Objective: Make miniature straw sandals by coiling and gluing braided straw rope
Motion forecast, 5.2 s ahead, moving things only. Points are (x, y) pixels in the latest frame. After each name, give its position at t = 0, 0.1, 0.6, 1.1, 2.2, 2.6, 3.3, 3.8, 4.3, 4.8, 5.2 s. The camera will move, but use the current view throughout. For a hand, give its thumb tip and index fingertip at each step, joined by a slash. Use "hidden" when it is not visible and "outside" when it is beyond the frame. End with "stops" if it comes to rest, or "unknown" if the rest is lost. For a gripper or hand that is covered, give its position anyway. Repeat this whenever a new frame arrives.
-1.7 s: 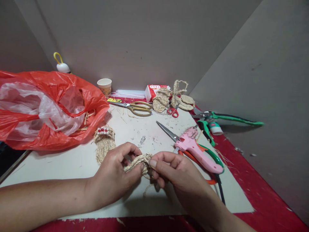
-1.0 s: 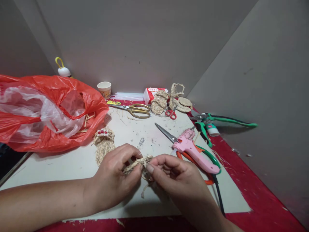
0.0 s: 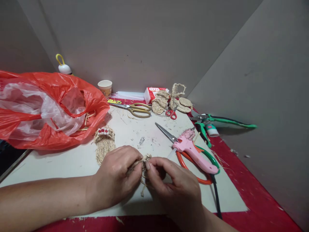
coiled straw sandal sole: (140, 166) (139, 166) (138, 168) (135, 169) (136, 172) (133, 175) (133, 175) (134, 176) (138, 176) stops
short straw rope piece: (145, 160) (145, 159) (144, 163) (144, 161) (150, 159) (143, 159) (142, 160) (143, 163) (154, 185) (157, 191) (154, 196)
left hand: (139, 162)/(141, 165) (138, 161)/(140, 164) (139, 163)/(141, 165) (135, 158)/(137, 159) (143, 160)/(143, 155) (140, 162)/(138, 161) (138, 165)/(139, 163) (136, 167)/(141, 165) (138, 166)/(140, 168) (138, 164)/(138, 166) (137, 166)/(138, 166)
right hand: (150, 163)/(147, 168) (149, 164)/(146, 167) (150, 168)/(148, 174) (154, 164)/(149, 159) (152, 165)/(150, 161) (148, 165)/(144, 165) (146, 165)/(147, 172) (142, 165)/(146, 171) (143, 166)/(143, 164) (143, 166)/(141, 162) (148, 166)/(146, 163)

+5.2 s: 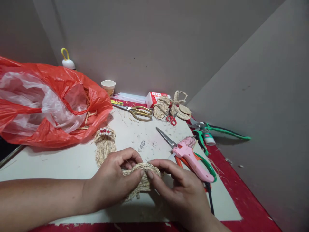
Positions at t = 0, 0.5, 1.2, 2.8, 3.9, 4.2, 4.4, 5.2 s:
coiled straw sandal sole: (142, 180) (144, 183) (142, 182) (134, 171) (138, 181) stops
straw sandal with red beads: (105, 144) (105, 144) (105, 144) (105, 144) (105, 144) (105, 150) (113, 143) (133, 162)
short straw rope piece: (158, 203) (159, 210) (157, 207) (148, 157) (156, 161) (157, 162) (165, 154) (178, 150)
left hand: (141, 170)/(141, 169) (143, 174)/(143, 173) (141, 170)/(140, 167) (139, 150)/(135, 146) (128, 156)/(135, 143) (101, 135)/(105, 131) (109, 132)/(115, 133) (129, 156)/(136, 155)
right hand: (152, 170)/(150, 167) (153, 170)/(149, 172) (153, 181)/(149, 163) (163, 175)/(157, 168) unknown

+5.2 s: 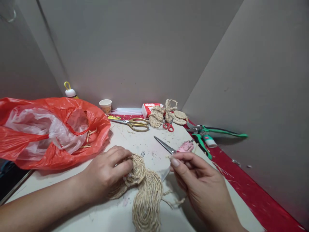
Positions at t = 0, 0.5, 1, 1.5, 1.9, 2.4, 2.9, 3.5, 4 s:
coiled straw sandal sole: (148, 201) (151, 202) (147, 195) (141, 187) (140, 185) (134, 174) (131, 169) (144, 176) (145, 164)
straw sandal with red beads: (130, 174) (120, 159) (106, 164) stops
short straw rope piece: (170, 159) (163, 177) (166, 178) (162, 177) (156, 173) (160, 162) (161, 165) hidden hidden
left hand: (126, 169)/(133, 168) (115, 160)/(129, 145) (138, 170)/(154, 201) (132, 161)/(148, 201) (131, 159)/(149, 195) (127, 153)/(148, 173) (124, 146)/(146, 167) (127, 148)/(146, 170) (130, 153)/(131, 155)
right hand: (169, 158)/(170, 159) (150, 181)/(149, 164) (149, 178)/(161, 173) (163, 172)/(166, 178) (158, 171)/(159, 168) (163, 165)/(163, 161) (165, 166)/(164, 163) (152, 174)/(155, 175) (150, 187)/(149, 173)

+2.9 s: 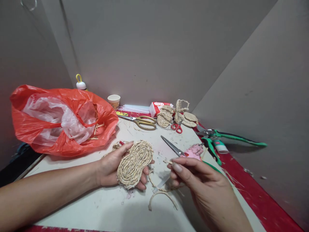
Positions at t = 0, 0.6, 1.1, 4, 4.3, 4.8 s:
coiled straw sandal sole: (135, 164) (146, 173) (151, 162) (158, 185) (153, 165) (144, 170)
left hand: (131, 141)/(152, 163) (135, 143)/(152, 166) (139, 148)/(139, 150) (132, 134)/(132, 144) (146, 171)/(141, 161) (138, 144)/(140, 149)
right hand: (173, 165)/(172, 161) (160, 170)/(162, 172) (158, 182)/(156, 169) (166, 168)/(167, 167) (169, 159)/(171, 158) (157, 175)/(158, 181)

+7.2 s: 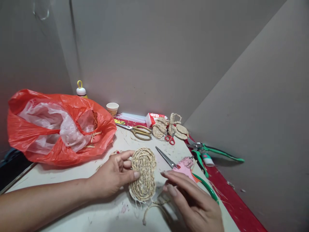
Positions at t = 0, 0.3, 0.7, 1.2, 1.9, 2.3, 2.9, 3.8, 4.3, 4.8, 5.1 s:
coiled straw sandal sole: (143, 174) (139, 188) (139, 201) (140, 189) (149, 181) (141, 162) (151, 183) (132, 196) (137, 201) (138, 207) (137, 208)
short straw rope piece: hidden hidden hidden hidden hidden hidden hidden (164, 176) (160, 190) (157, 201) (153, 200)
left hand: (144, 176)/(147, 159) (138, 181)/(153, 169) (142, 172)/(153, 203) (145, 174)/(149, 184) (148, 186)/(144, 186) (143, 172)/(135, 171) (149, 191)/(140, 184) (143, 179)/(143, 181) (141, 193)/(145, 194) (137, 205)/(143, 207) (143, 208)/(145, 211)
right hand: (167, 188)/(164, 178) (158, 180)/(153, 164) (158, 184)/(156, 189) (161, 175)/(156, 188) (158, 175)/(160, 192) (152, 183)/(150, 197) (157, 182)/(154, 185) (167, 176)/(162, 170) (156, 189)/(154, 192) (152, 196)/(150, 207) (151, 198)/(149, 209)

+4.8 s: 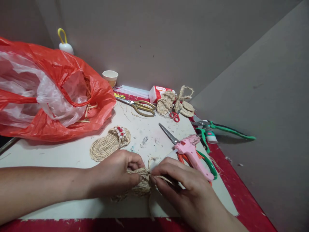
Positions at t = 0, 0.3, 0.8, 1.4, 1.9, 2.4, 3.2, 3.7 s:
coiled straw sandal sole: (139, 183) (138, 184) (140, 177) (135, 171) (134, 172) (135, 171) (139, 167) (133, 168)
short straw rope piece: (162, 179) (156, 177) (161, 163) (158, 158) (151, 159) (148, 160) (148, 155) (148, 153)
left hand: (138, 181)/(144, 182) (144, 184)/(146, 186) (146, 165)/(143, 169) (143, 157)/(140, 160) (142, 152)/(138, 155) (141, 149)/(136, 152) (143, 149)/(134, 146) (144, 149)/(136, 147)
right hand: (156, 173)/(153, 184) (153, 175)/(151, 185) (159, 169)/(159, 181) (168, 173)/(163, 179) (157, 176)/(156, 180) (164, 176)/(157, 176) (165, 165)/(157, 162) (161, 166)/(155, 168)

